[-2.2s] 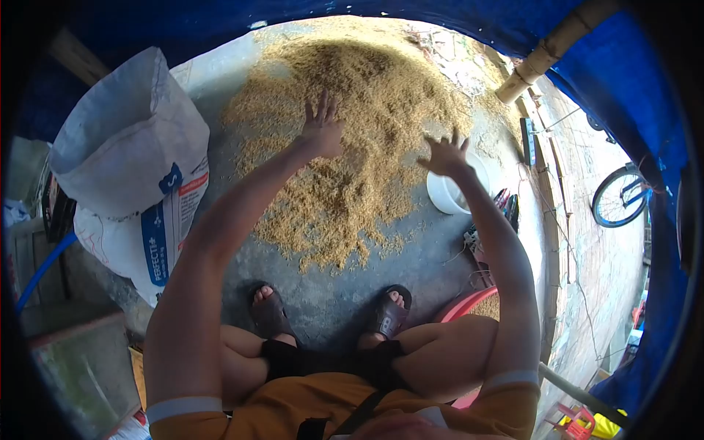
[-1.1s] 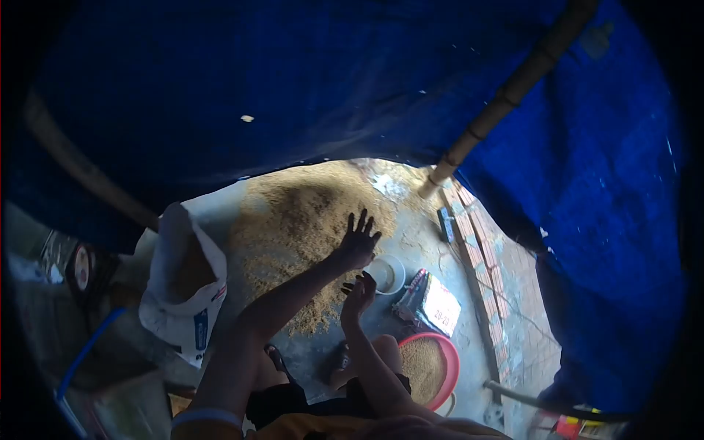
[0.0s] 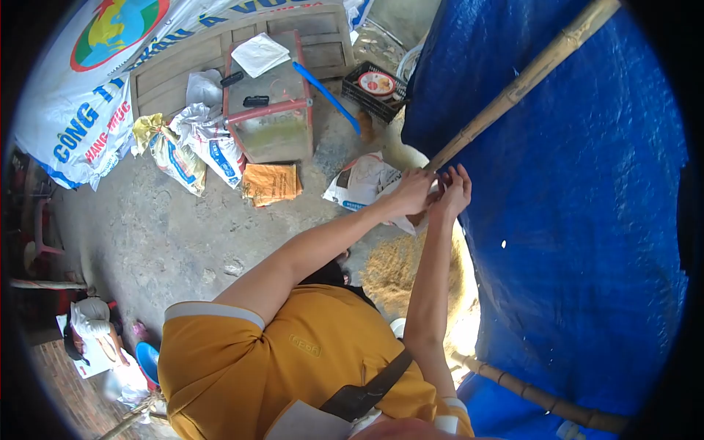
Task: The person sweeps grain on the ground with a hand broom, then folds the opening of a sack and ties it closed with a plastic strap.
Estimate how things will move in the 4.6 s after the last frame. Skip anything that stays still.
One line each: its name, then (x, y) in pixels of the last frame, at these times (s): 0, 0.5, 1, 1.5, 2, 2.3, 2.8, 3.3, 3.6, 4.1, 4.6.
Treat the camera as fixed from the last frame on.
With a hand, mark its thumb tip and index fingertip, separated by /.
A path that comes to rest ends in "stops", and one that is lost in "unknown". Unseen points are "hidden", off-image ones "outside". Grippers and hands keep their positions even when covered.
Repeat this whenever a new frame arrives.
hand broom with blue handle: (332, 101) (332, 101) (338, 113) (336, 124) (346, 149) (322, 173) (342, 291) (331, 304) (372, 283) (343, 320) (396, 296)
left hand: (434, 195)/(435, 177) (419, 180)/(425, 163) (331, 77)/(335, 68) (303, 89)/(302, 84) (334, 118)/(328, 121) (340, 136)/(335, 139) (334, 260)/(325, 263) (314, 235)/(329, 232) (313, 224)/(325, 217) (333, 236)/(346, 231) (390, 248)/(402, 244)
right hand: (456, 175)/(458, 167) (442, 145)/(442, 140) (407, 99)/(405, 96) (361, 114)/(364, 115) (336, 136)/(334, 141) (335, 155)/(316, 155) (334, 299)/(332, 293) (325, 298)/(322, 299) (371, 307)/(367, 310) (343, 335)/(338, 336) (397, 319)/(393, 321)

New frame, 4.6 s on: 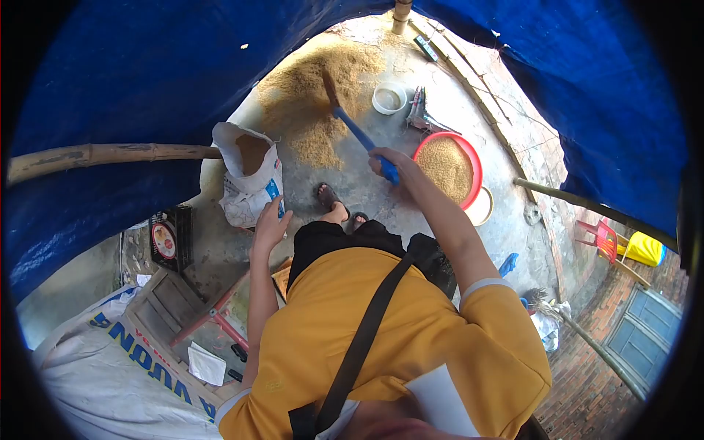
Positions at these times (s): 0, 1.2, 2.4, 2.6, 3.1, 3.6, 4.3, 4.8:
hand broom with blue handle: (350, 123) (366, 137) (376, 97) (373, 96) (333, 149) (335, 108) (328, 105) (366, 118)
left hand: (289, 214)/(280, 198) (352, 167)/(337, 157) (355, 189)/(339, 178) (356, 195)/(341, 185) (350, 190)/(335, 180) (344, 201)/(329, 191) (342, 205)/(327, 195) (352, 179)/(336, 168)
right hand: (368, 153)/(373, 157) (409, 127)/(415, 129) (405, 99)/(410, 103) (412, 107)/(415, 109) (361, 138)/(367, 144) (374, 124)/(381, 129) (353, 104)/(360, 106) (389, 112)/(397, 115)

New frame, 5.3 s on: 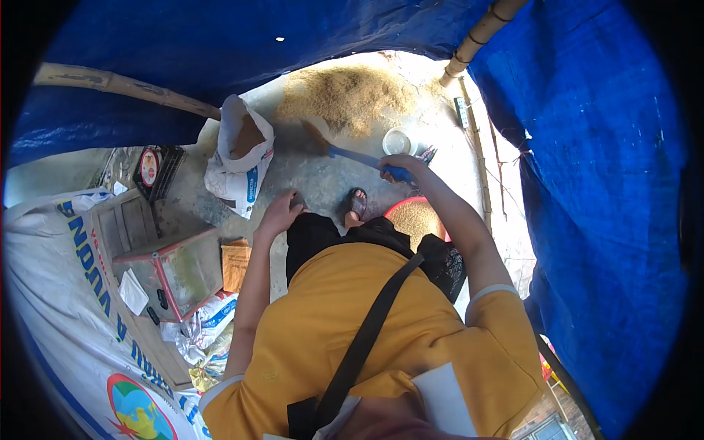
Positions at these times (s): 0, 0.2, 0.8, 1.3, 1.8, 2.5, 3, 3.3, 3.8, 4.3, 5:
hand broom with blue handle: (350, 155) (356, 150) (277, 120) (257, 106) (271, 97) (295, 109) (302, 138) (339, 179) (371, 198) (388, 188) (383, 148)
left hand: (300, 207)/(294, 191) (293, 188)/(288, 172) (249, 167)/(249, 153) (233, 147)/(234, 135) (218, 153)/(221, 141) (240, 150)/(245, 137) (248, 163)/(253, 150) (270, 186)/(278, 172) (279, 207)/(287, 192) unknown
right hand: (377, 166)/(381, 170) (376, 168)/(377, 173) (294, 129)/(296, 136) (273, 122)/(275, 125) (277, 106)/(276, 116) (300, 141)/(302, 144) (311, 172)/(314, 175) (343, 247)/(355, 230) (373, 234)/(373, 236) (377, 215)/(379, 217) (363, 163)/(364, 168)

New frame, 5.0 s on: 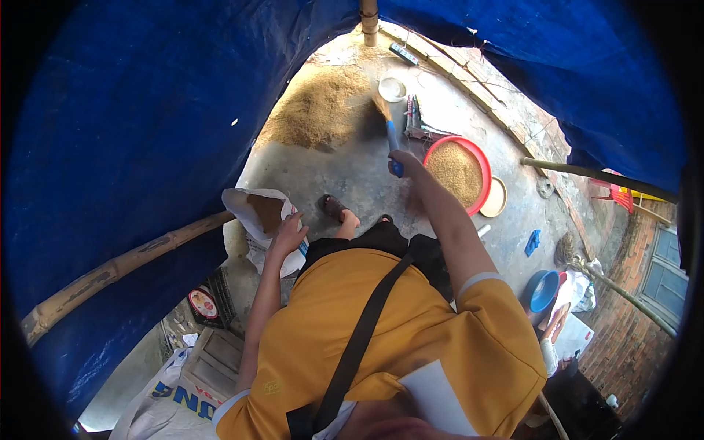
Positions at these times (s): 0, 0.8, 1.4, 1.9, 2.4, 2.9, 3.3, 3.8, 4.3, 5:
hand broom with blue handle: (391, 130) (364, 109) (381, 59) (372, 67) (353, 94) (367, 118) (344, 122) (346, 157) (391, 170) (360, 188)
left hand: (306, 229)/(301, 214) (301, 190)/(297, 178) (343, 135)/(336, 124) (331, 160)/(323, 150) (313, 179)/(305, 168) (305, 195)/(298, 183) (298, 206)/(291, 193) (303, 229)/(296, 215) (338, 231)/(333, 218) (362, 256)/(354, 243)
right hand: (386, 153)/(390, 157) (372, 133)/(373, 138) (381, 78)/(383, 84) (423, 82)/(423, 90) (379, 106)/(383, 110) (377, 134)/(377, 139) (396, 131)/(403, 139) (361, 172)/(365, 174) (422, 183)/(419, 188) (405, 210)/(414, 214)

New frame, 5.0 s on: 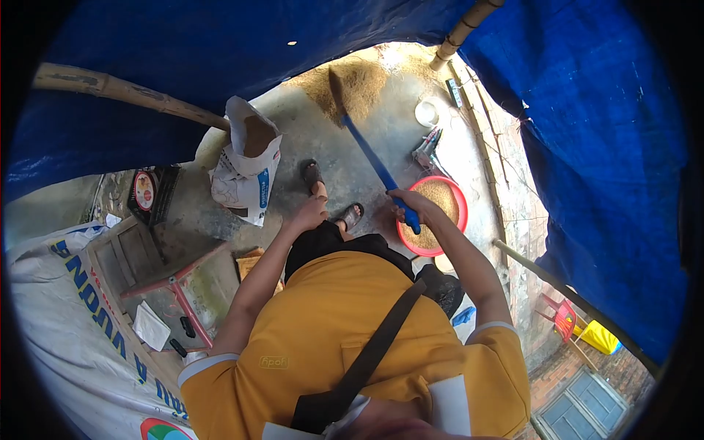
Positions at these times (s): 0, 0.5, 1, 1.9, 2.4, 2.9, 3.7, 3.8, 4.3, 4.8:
hand broom with blue handle: (365, 147) (364, 125) (372, 134) (380, 166) (397, 162) (405, 147) (392, 136) (396, 125) (387, 162) (381, 188)
left hand: (325, 212)/(324, 197) (316, 205)/(313, 190) (320, 200)/(318, 186) (336, 211)/(333, 197) (336, 217)/(333, 203) (334, 219)/(332, 206) (324, 198)/(322, 182) (325, 195)/(323, 180) (347, 186)/(347, 171) (325, 218)/(322, 202)
right hand: (392, 191)/(397, 199) (385, 137)/(388, 143) (406, 173)/(409, 177) (407, 182)/(408, 187) (422, 187)/(426, 192) (447, 187)/(441, 192) (407, 153)/(406, 158) (414, 165)/(414, 170) (398, 163)/(399, 168) (422, 223)/(425, 226)

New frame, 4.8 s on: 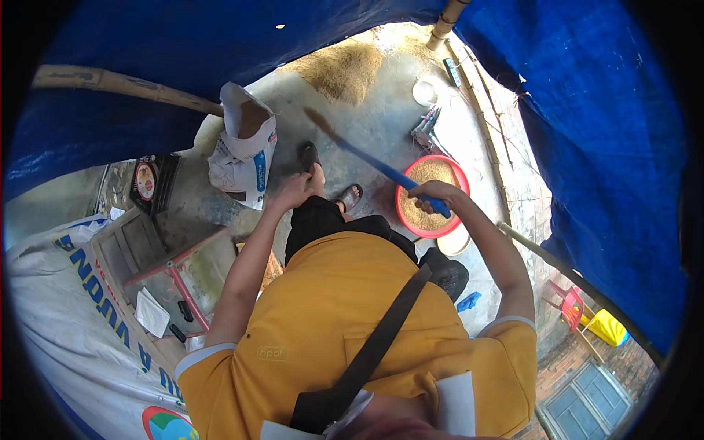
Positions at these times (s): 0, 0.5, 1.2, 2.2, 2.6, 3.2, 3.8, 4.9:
hand broom with blue handle: (366, 158) (371, 138) (330, 112) (256, 90) (287, 63) (316, 61) (323, 88) (296, 102)
left hand: (311, 191)/(309, 176) (309, 197)/(306, 180) (287, 177)/(284, 163) (245, 136)/(244, 125) (247, 132)/(245, 123) (268, 107)/(270, 95) (267, 102)/(269, 91) (296, 151)/(298, 144)
right hand: (411, 193)/(415, 197) (402, 191)/(405, 195) (359, 157)/(365, 164) (282, 100)/(287, 105) (302, 82)/(306, 90) (346, 82)/(347, 93) (360, 98)/(361, 108) (344, 104)/(328, 113)

